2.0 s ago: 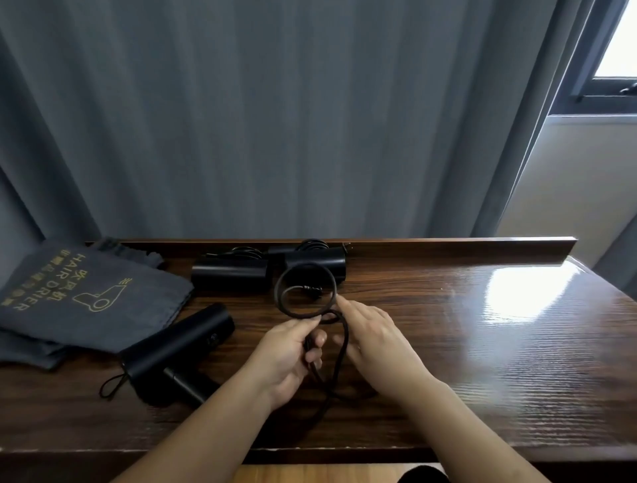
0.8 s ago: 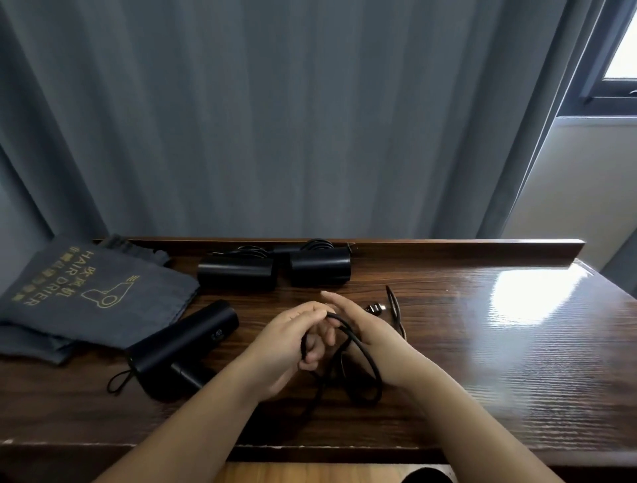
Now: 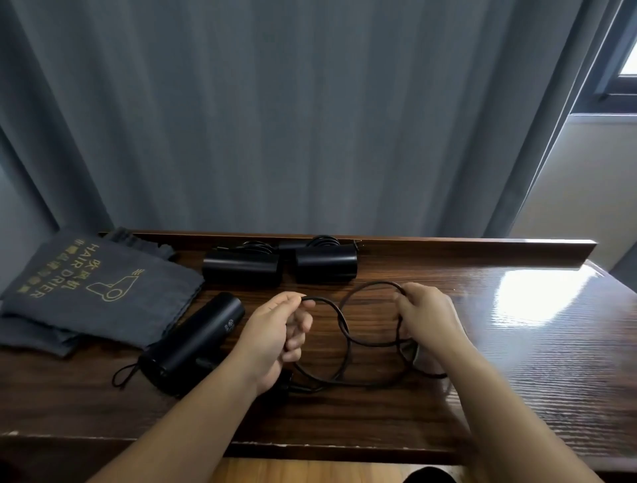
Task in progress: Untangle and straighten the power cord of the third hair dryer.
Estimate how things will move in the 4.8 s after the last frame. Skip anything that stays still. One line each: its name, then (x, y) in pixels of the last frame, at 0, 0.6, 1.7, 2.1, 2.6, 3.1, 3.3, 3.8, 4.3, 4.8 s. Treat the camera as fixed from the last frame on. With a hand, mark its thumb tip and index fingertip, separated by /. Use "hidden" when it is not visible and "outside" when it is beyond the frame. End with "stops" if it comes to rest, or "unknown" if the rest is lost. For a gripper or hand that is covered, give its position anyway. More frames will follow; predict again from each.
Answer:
black folding hair dryer with power cord: (191, 342) (192, 342) (197, 339) (205, 339) (206, 337) (207, 338) (206, 338) (207, 336) (212, 328) (214, 329)
left hand: (298, 298)/(313, 306) (307, 295)/(322, 294) (269, 280)/(285, 276) (307, 286)/(317, 304) (295, 283)/(320, 294) (306, 278)/(326, 290) (310, 281)/(332, 294) (326, 286)/(347, 302) (350, 278)/(361, 277) (360, 283)/(361, 264)
right hand: (396, 291)/(395, 309) (396, 275)/(388, 274) (449, 294)/(442, 281) (456, 254)/(451, 251) (420, 270)/(406, 272) (381, 332)/(404, 283) (373, 340)/(399, 294) (398, 286)/(400, 284) (399, 217)/(402, 213) (384, 230)/(389, 213)

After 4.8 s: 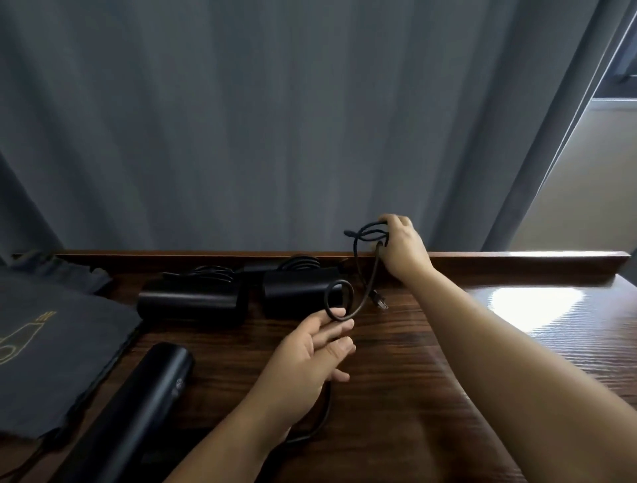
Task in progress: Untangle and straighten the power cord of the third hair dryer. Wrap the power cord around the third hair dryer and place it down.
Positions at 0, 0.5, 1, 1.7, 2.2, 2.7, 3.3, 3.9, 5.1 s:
black folding hair dryer with power cord: (131, 416) (123, 425) (121, 431) (109, 459) (85, 474) (106, 432) (204, 442) (206, 456) (125, 424)
left hand: (344, 336)/(345, 307) (340, 343)/(345, 312) (349, 353)/(354, 313) (334, 408)/(338, 357) (163, 378)/(131, 328) (161, 375)/(139, 332) (252, 415)/(224, 305) (254, 439)/(225, 312) (185, 376)/(145, 328)
right hand: (376, 245)/(382, 224) (378, 290)/(385, 285) (396, 265)/(394, 254) (407, 328)/(403, 308) (299, 389)/(273, 356) (356, 372)/(322, 360) (381, 333)/(385, 345) (416, 310)/(390, 320) (418, 320)/(404, 296)

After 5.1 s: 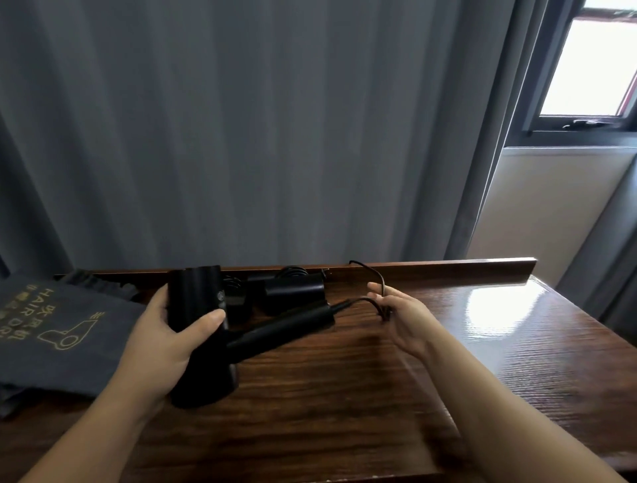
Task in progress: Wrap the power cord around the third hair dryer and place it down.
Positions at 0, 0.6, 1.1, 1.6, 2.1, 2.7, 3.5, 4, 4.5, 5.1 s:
black folding hair dryer with power cord: (202, 337) (194, 341) (229, 362) (244, 374) (245, 374) (267, 359) (279, 388) (278, 380) (271, 325) (254, 324)
left hand: (232, 315)/(207, 290) (222, 316)/(191, 285) (258, 348)/(242, 298) (276, 376)/(267, 301) (275, 360)/(256, 311) (285, 328)/(252, 298) (283, 346)/(288, 327) (296, 352)/(308, 340) (255, 285)/(279, 294) (248, 288)/(229, 279)
right hand: (377, 302)/(367, 288) (414, 293)/(416, 282) (386, 297)/(375, 285) (386, 305)/(368, 311) (372, 305)/(367, 291) (346, 325)/(333, 323) (327, 327)/(310, 351) (342, 307)/(333, 293) (310, 362)/(292, 339) (317, 397)/(305, 381)

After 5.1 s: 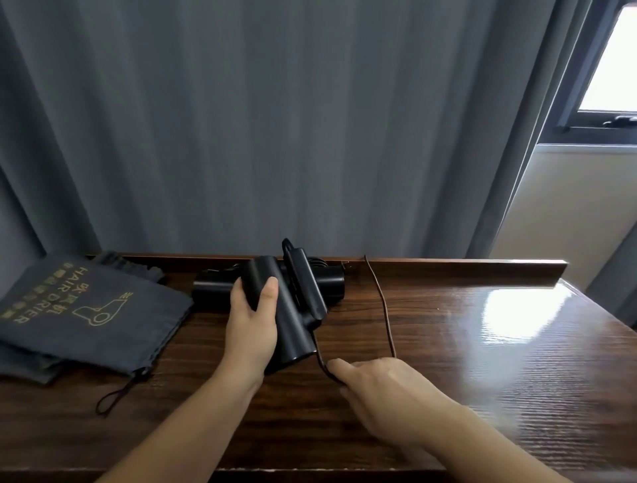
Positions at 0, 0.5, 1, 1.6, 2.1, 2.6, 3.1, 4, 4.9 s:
black folding hair dryer with power cord: (282, 311) (308, 363) (293, 364) (251, 298) (297, 361) (294, 360) (261, 298) (288, 331) (283, 312)
left hand: (274, 275)/(254, 266) (336, 340)/(322, 290) (309, 315)/(329, 308) (243, 259)/(229, 252) (321, 342)/(313, 285) (306, 316)/(325, 291) (243, 260)/(284, 269) (300, 314)/(269, 271) (269, 281)/(277, 266)
right hand: (338, 387)/(327, 370) (333, 383)/(356, 355) (364, 329)/(361, 342) (339, 402)/(335, 399) (343, 347)/(358, 334) (374, 318)/(377, 323) (378, 341)/(372, 333) (345, 406)/(342, 392) (334, 375)/(350, 391)

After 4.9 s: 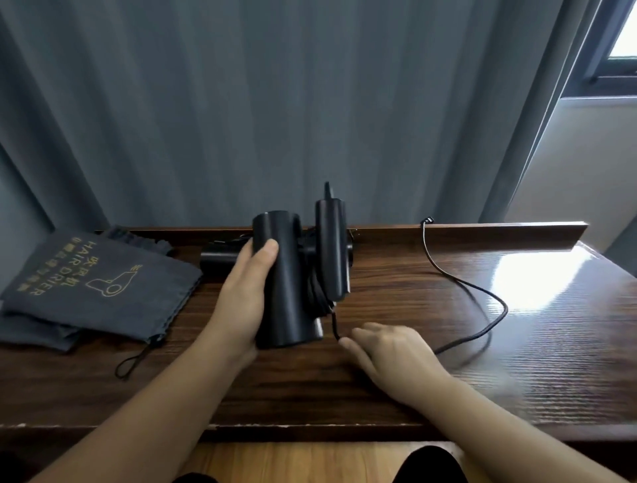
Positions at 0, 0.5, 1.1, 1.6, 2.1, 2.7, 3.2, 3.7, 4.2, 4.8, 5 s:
black folding hair dryer with power cord: (291, 277) (280, 286) (316, 342) (289, 274) (287, 279) (306, 340) (291, 272) (271, 273) (314, 325) (303, 283) (287, 272)
left hand: (274, 243)/(282, 230) (290, 265)/(254, 227) (328, 315)/(334, 268) (268, 238)/(272, 234) (300, 272)/(259, 223) (320, 317)/(324, 266) (275, 230)/(288, 223) (284, 249)/(247, 212) (331, 323)/(325, 258) (290, 248)/(300, 232) (271, 238)/(266, 224)
right hand: (344, 337)/(360, 354) (355, 357)/(348, 353) (370, 280)/(379, 272) (334, 338)/(350, 352) (351, 327)/(347, 324) (383, 254)/(388, 250) (344, 314)/(355, 328) (339, 343)/(329, 334) (374, 282)/(378, 275) (358, 292)/(363, 307) (344, 316)/(352, 329)

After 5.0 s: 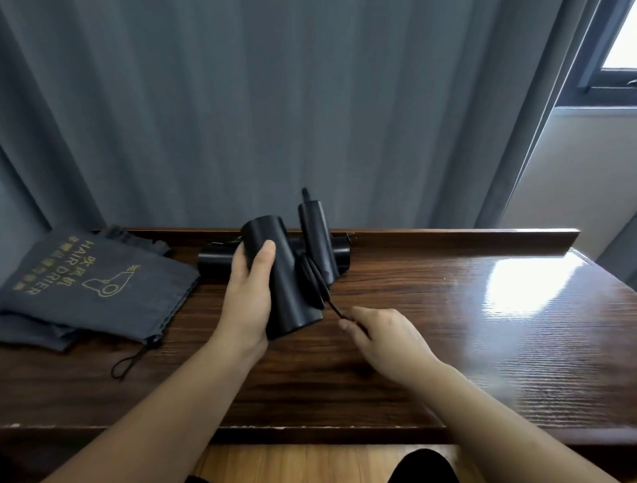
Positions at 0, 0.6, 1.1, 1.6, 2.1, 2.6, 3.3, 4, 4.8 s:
black folding hair dryer with power cord: (285, 274) (294, 294) (322, 312) (322, 314) (344, 294) (374, 303) (381, 306) (401, 289) (409, 256)
left hand: (270, 241)/(265, 226) (290, 277)/(260, 256) (326, 299)/(293, 267) (329, 298)/(293, 275) (333, 300)/(320, 275) (356, 333)/(363, 308) (347, 333)/(367, 303) (373, 322)/(385, 292) (380, 320)/(376, 296)
right hand: (340, 319)/(348, 332) (340, 299)/(358, 280) (339, 274)/(351, 266) (335, 285)/(339, 279) (337, 321)/(352, 282) (375, 297)/(373, 304) (361, 329)/(398, 278) (396, 328)/(402, 285) (421, 289)/(411, 245)

